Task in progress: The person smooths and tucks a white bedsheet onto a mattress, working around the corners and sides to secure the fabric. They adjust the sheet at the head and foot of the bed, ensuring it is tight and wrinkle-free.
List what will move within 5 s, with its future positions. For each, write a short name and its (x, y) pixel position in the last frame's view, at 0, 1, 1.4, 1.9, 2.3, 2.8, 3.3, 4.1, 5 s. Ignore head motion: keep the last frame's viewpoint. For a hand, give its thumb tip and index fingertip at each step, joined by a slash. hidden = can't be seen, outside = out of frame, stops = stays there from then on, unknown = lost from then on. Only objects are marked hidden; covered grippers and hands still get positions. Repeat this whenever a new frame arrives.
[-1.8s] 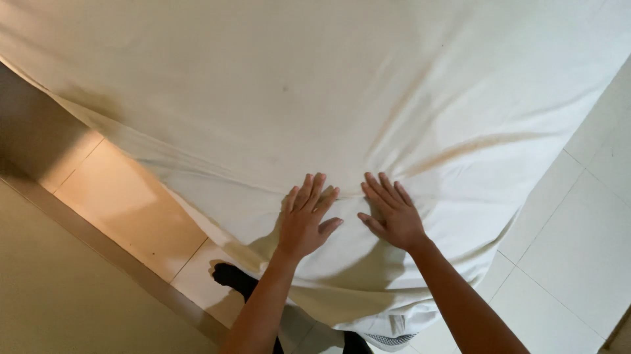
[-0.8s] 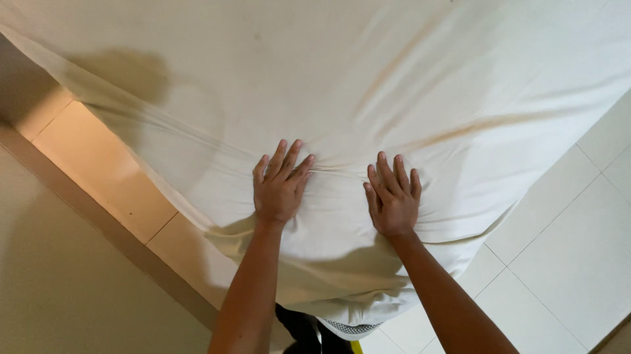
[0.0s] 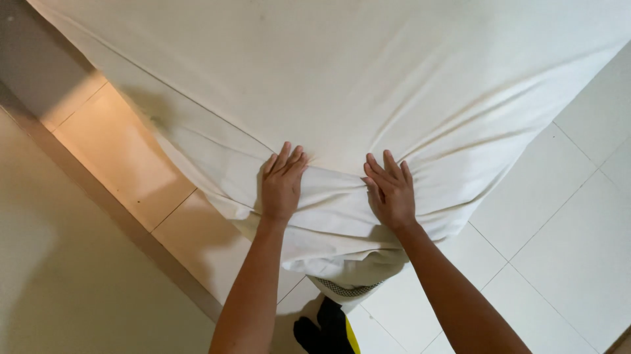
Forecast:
white bedsheet: (325, 79) (340, 89) (339, 91) (343, 93) (346, 108) (345, 116) (339, 105) (333, 134) (324, 153)
left hand: (304, 167)/(306, 160) (341, 246)/(349, 210) (335, 244)/(347, 208) (343, 237)/(344, 204) (343, 237)/(344, 202) (345, 247)/(345, 211) (343, 244)/(333, 209) (306, 224)/(308, 215) (315, 237)/(301, 222)
right hand: (366, 178)/(366, 166) (360, 246)/(355, 201) (356, 240)/(355, 199) (352, 244)/(355, 198) (358, 222)/(354, 195) (359, 232)/(355, 205) (346, 247)/(344, 207) (329, 226)/(317, 217) (326, 222)/(339, 201)

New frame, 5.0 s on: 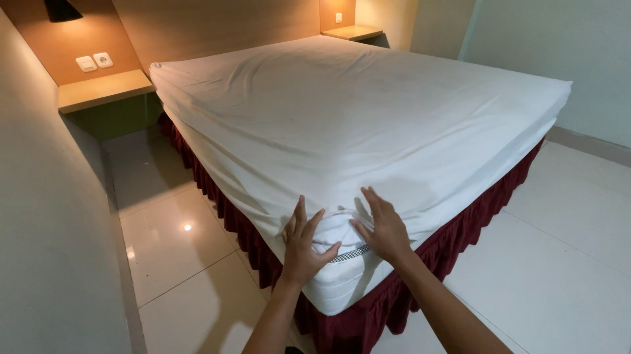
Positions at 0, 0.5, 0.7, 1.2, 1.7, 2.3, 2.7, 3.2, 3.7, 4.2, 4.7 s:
left hand: (339, 248)/(324, 211) (329, 238)/(326, 215) (332, 238)/(333, 222) (331, 234)/(329, 212) (332, 230)/(325, 202) (324, 222)/(329, 186) (321, 209)/(323, 195) (310, 239)/(316, 223) (310, 238)/(316, 227) (297, 251)/(305, 231) (298, 245)/(306, 229)
right hand: (351, 221)/(364, 187) (350, 230)/(350, 206) (360, 204)/(371, 180) (345, 233)/(346, 207) (349, 222)/(344, 209) (352, 234)/(345, 217) (347, 233)/(346, 214) (340, 250)/(342, 214) (353, 233)/(343, 205) (376, 257)/(377, 228) (311, 261)/(343, 218)

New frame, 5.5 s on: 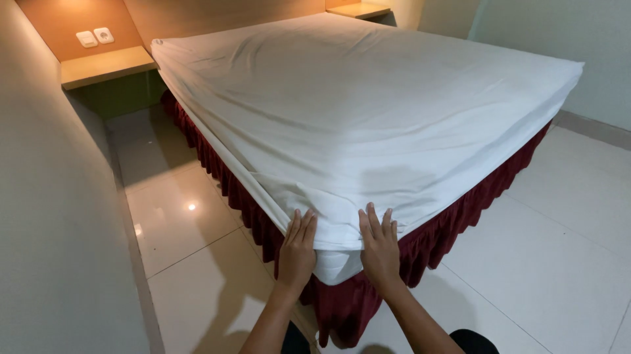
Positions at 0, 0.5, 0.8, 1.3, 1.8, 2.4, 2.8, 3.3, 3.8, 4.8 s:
white bedsheet: (351, 100) (351, 108) (354, 111) (353, 116) (354, 113) (350, 112) (353, 110) (358, 114) (363, 111) (369, 110)
left hand: (303, 238)/(314, 215) (299, 264)/(304, 234) (300, 293)/(306, 262) (310, 295)/(311, 274) (313, 304)/(313, 283) (314, 308)/(309, 278) (346, 283)/(335, 255) (343, 268)/(352, 255) (343, 284)/(350, 275) (371, 277)/(371, 254)
right hand: (375, 239)/(362, 211) (380, 261)/(370, 230) (377, 288)/(368, 263) (379, 296)/(367, 275) (382, 304)/(365, 283) (372, 318)/(364, 282) (377, 288)/(382, 267) (372, 264)/(367, 253) (373, 282)/(366, 273) (373, 292)/(382, 267)

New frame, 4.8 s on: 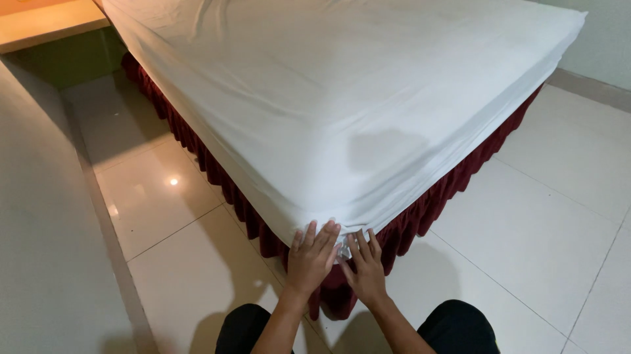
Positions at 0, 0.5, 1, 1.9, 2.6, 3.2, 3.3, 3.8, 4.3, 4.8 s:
white bedsheet: (333, 71) (334, 74) (329, 74) (330, 71) (323, 70) (330, 66) (332, 69) (329, 66) (323, 75) (317, 78)
left hand: (338, 245)/(337, 223) (338, 242)/(340, 224) (330, 253)/(339, 237) (330, 262)/(337, 247) (357, 257)/(360, 234) (339, 242)/(339, 221) (327, 228)/(320, 204) (329, 237)/(324, 217) (279, 255)/(269, 231) (273, 245)/(262, 222)
right hand: (341, 259)/(349, 234) (353, 239)/(350, 233) (354, 252)/(350, 246) (366, 238)/(362, 225) (367, 237)/(363, 224) (358, 225)/(362, 201) (352, 224)/(355, 200) (334, 202)/(328, 186) (336, 198)/(326, 184) (333, 199)/(322, 185)

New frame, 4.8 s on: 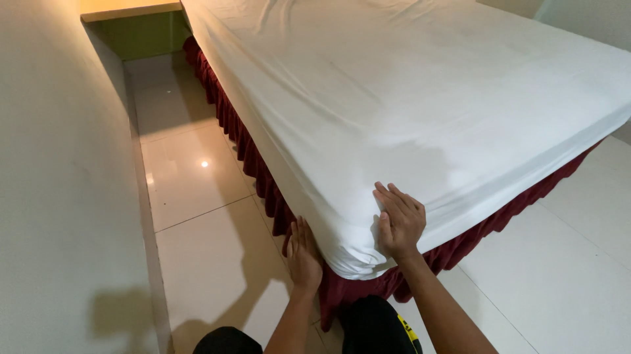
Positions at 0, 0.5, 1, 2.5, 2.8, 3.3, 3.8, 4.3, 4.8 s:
left hand: (308, 243)/(302, 218) (312, 256)/(304, 224) (306, 253)/(307, 234) (326, 200)/(331, 186) (332, 216)/(337, 197) (331, 216)/(333, 202) (344, 240)/(350, 213) (335, 238)/(345, 223) (336, 241)/(342, 228)
right hand: (385, 208)/(374, 192) (379, 206)/(368, 191) (379, 203)/(369, 188) (339, 209)/(337, 201) (342, 208)/(338, 200) (341, 212)/(340, 205) (350, 247)/(357, 212) (356, 239)/(348, 224) (357, 243)/(349, 229)

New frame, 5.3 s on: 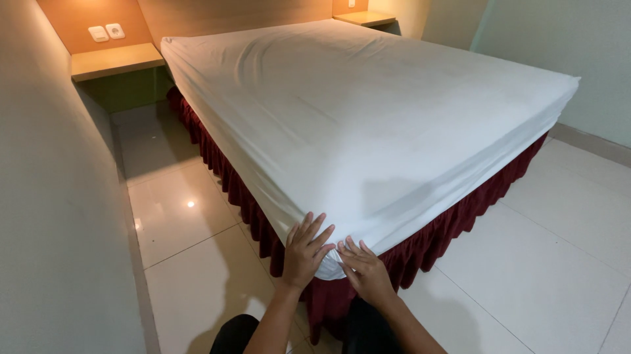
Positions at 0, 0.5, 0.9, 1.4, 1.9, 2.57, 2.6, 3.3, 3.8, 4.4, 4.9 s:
left hand: (333, 247)/(334, 227) (326, 239)/(330, 224) (322, 239)/(326, 223) (327, 245)/(326, 223) (335, 248)/(324, 222) (338, 279)/(343, 263) (337, 277)/(342, 263) (336, 276)/(341, 265) (349, 214)/(343, 196) (344, 208)/(346, 196) (362, 183)/(357, 170)
right hand: (342, 264)/(337, 252) (334, 291)/(340, 264) (327, 272)/(335, 249) (345, 267)/(345, 254) (348, 264)/(344, 259) (347, 279)/(341, 269) (347, 280)/(341, 268) (369, 261)/(367, 255) (385, 224)/(387, 209) (360, 186)/(361, 168) (373, 170)/(375, 154)

